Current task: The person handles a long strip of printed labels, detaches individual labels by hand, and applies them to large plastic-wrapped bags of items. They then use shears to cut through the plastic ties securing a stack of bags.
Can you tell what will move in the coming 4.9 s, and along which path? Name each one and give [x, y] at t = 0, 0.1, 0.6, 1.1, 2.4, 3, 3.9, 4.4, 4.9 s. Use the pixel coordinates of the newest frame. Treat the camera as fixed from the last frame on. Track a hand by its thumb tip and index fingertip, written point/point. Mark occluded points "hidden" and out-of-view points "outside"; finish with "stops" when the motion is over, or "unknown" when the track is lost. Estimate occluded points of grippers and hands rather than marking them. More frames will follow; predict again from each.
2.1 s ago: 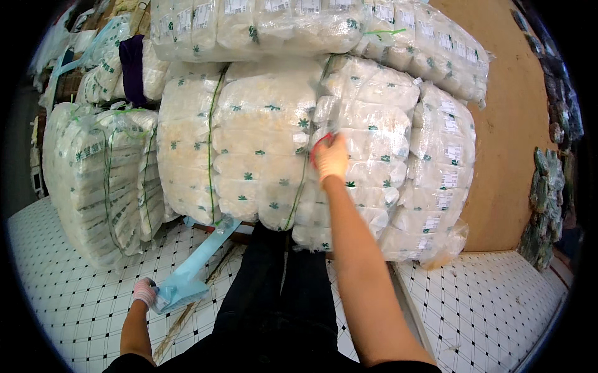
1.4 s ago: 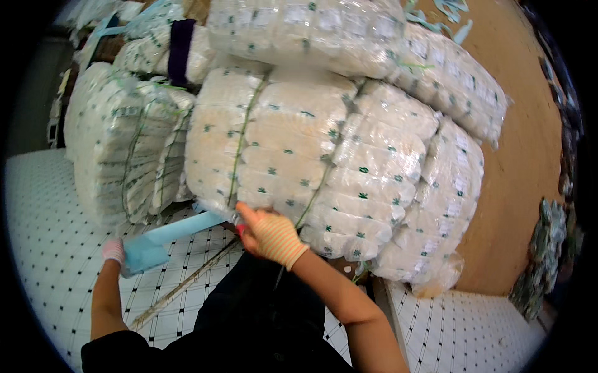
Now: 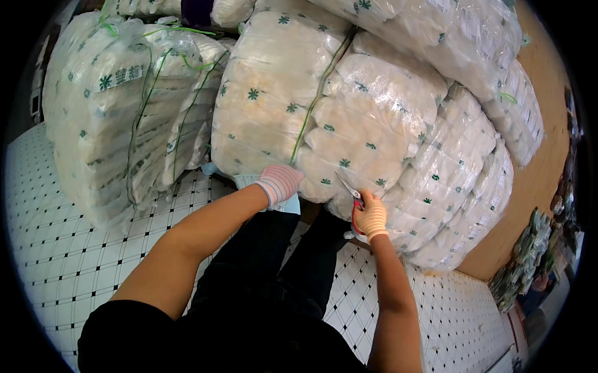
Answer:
red-handled scissors: [357, 200] [349, 199] [337, 202] [338, 207] [350, 194] [364, 164] [387, 127] [365, 169] [339, 169]
light blue label strip: [280, 201] [282, 202] [297, 201] [304, 207] [288, 201] [297, 191] [296, 155] [280, 194] [282, 197]
large plastic-wrapped white bale: [322, 117] [322, 117] [322, 117] [322, 117] [323, 115] [326, 114] [330, 102] [324, 113] [326, 109]
left hand: [289, 183]/[291, 180] [292, 183]/[294, 179] [307, 185]/[305, 178] [317, 192]/[315, 183] [337, 163]/[331, 160] [344, 155]/[334, 153] [363, 115]/[353, 112] [325, 164]/[323, 162] [317, 169]/[327, 168]
right hand: [357, 205]/[360, 194] [349, 204]/[353, 196] [327, 206]/[338, 196] [326, 211]/[334, 200] [339, 196]/[341, 191] [355, 162]/[352, 166] [388, 119]/[377, 123] [355, 174]/[364, 162] [342, 171]/[346, 164]

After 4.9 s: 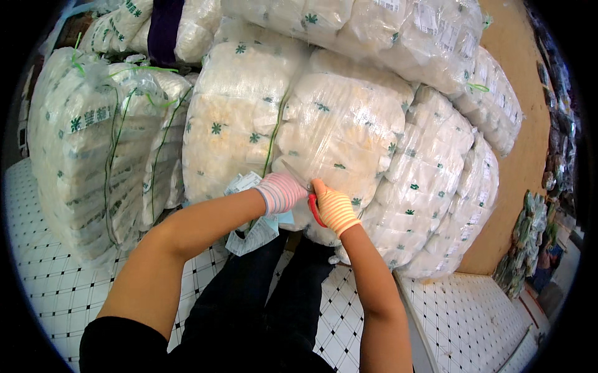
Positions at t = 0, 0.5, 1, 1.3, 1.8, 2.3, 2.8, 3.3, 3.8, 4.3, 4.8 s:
red-handled scissors: [310, 194] [310, 196] [332, 202] [324, 218] [355, 211] [336, 179] [333, 216] [331, 216] [322, 207] [327, 228] [322, 223]
light blue label strip: [256, 229] [255, 233] [235, 202] [235, 202] [230, 202] [232, 203] [235, 204] [232, 205] [235, 225] [238, 230] [243, 237]
large plastic-wrapped white bale: [294, 135] [298, 135] [292, 137] [290, 136] [291, 138] [293, 136] [292, 140] [296, 142] [293, 147] stops
left hand: [288, 197]/[298, 195] [292, 198]/[297, 196] [302, 197]/[297, 196] [306, 196]/[295, 195] [301, 200]/[289, 200] [309, 202]/[294, 206] [309, 213]/[300, 214] [303, 215]/[290, 219] [294, 234]/[292, 234] [286, 234]/[283, 234] [288, 241]/[287, 239]
right hand: [313, 196]/[317, 189] [313, 198]/[318, 191] [320, 206]/[332, 191] [311, 226]/[317, 214] [361, 215]/[364, 202] [337, 202]/[337, 199] [351, 221]/[344, 209] [348, 216]/[345, 207] [328, 218]/[327, 215] [341, 231]/[337, 222] [323, 233]/[320, 227]

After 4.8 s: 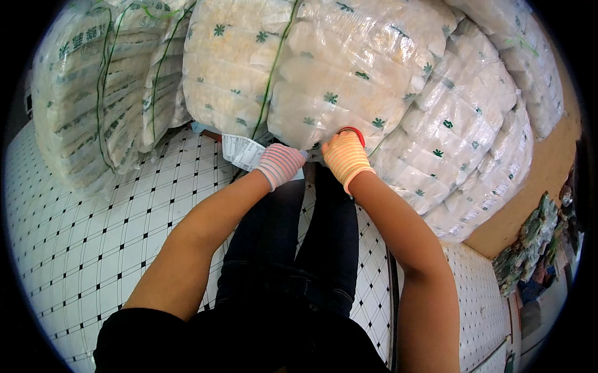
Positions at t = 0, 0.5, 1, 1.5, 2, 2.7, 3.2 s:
red-handled scissors: [335, 144] [324, 153] [454, 164] [444, 163] stops
light blue label strip: [243, 152] [235, 145] [193, 150] [228, 133] [232, 134] [234, 143] [239, 146]
left hand: [294, 161]/[293, 159] [278, 151]/[277, 150] [190, 155]/[192, 152] [299, 135]/[304, 129] [279, 115]/[282, 115] [285, 143]/[282, 144] [286, 145]/[285, 143]
right hand: [335, 157]/[333, 150] [334, 164]/[334, 159] [442, 179]/[448, 174] [353, 128]/[349, 117] [359, 138]/[363, 130] [360, 156]/[370, 151] [356, 145]/[364, 136]

